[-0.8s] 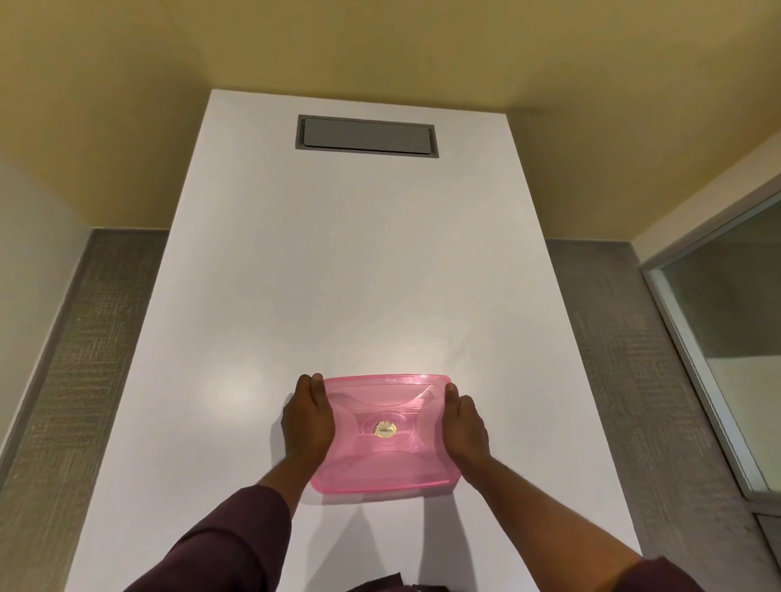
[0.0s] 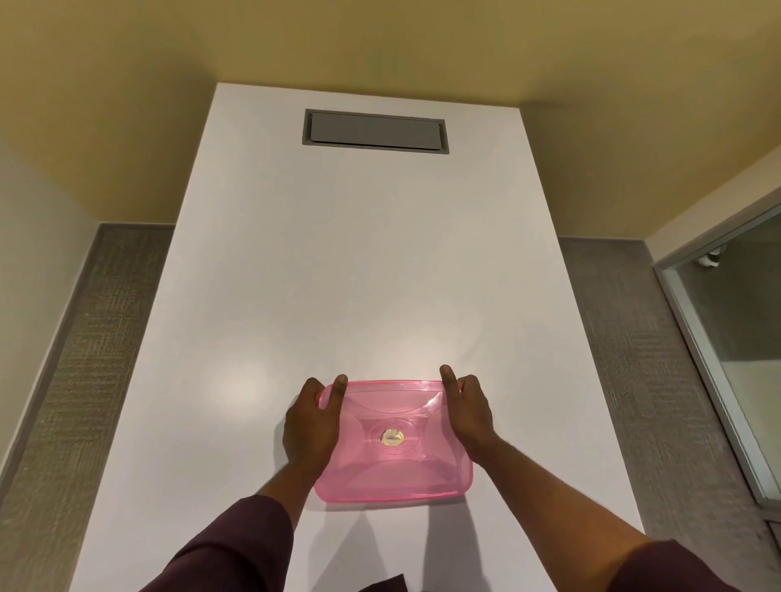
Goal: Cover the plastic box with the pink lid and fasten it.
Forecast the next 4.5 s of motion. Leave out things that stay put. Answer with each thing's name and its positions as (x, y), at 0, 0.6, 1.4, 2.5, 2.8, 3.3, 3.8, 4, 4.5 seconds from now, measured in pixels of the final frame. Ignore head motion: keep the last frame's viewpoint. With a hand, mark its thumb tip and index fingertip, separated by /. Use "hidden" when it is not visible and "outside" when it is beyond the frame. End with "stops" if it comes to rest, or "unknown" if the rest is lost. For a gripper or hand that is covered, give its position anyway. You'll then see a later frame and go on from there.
left hand: (339, 377)/(322, 406) (341, 380)/(329, 390) (357, 394)/(348, 374) (375, 504)/(382, 391) (358, 455)/(320, 405) (310, 428)/(320, 443) (314, 422)/(314, 440) (317, 381)/(316, 406) (326, 373)/(321, 406)
right hand: (446, 367)/(454, 395) (379, 376)/(389, 383) (372, 405)/(381, 370) (416, 507)/(416, 389) (429, 431)/(444, 402) (472, 427)/(470, 453) (470, 420)/(471, 439) (470, 377)/(465, 403) (459, 371)/(462, 397)

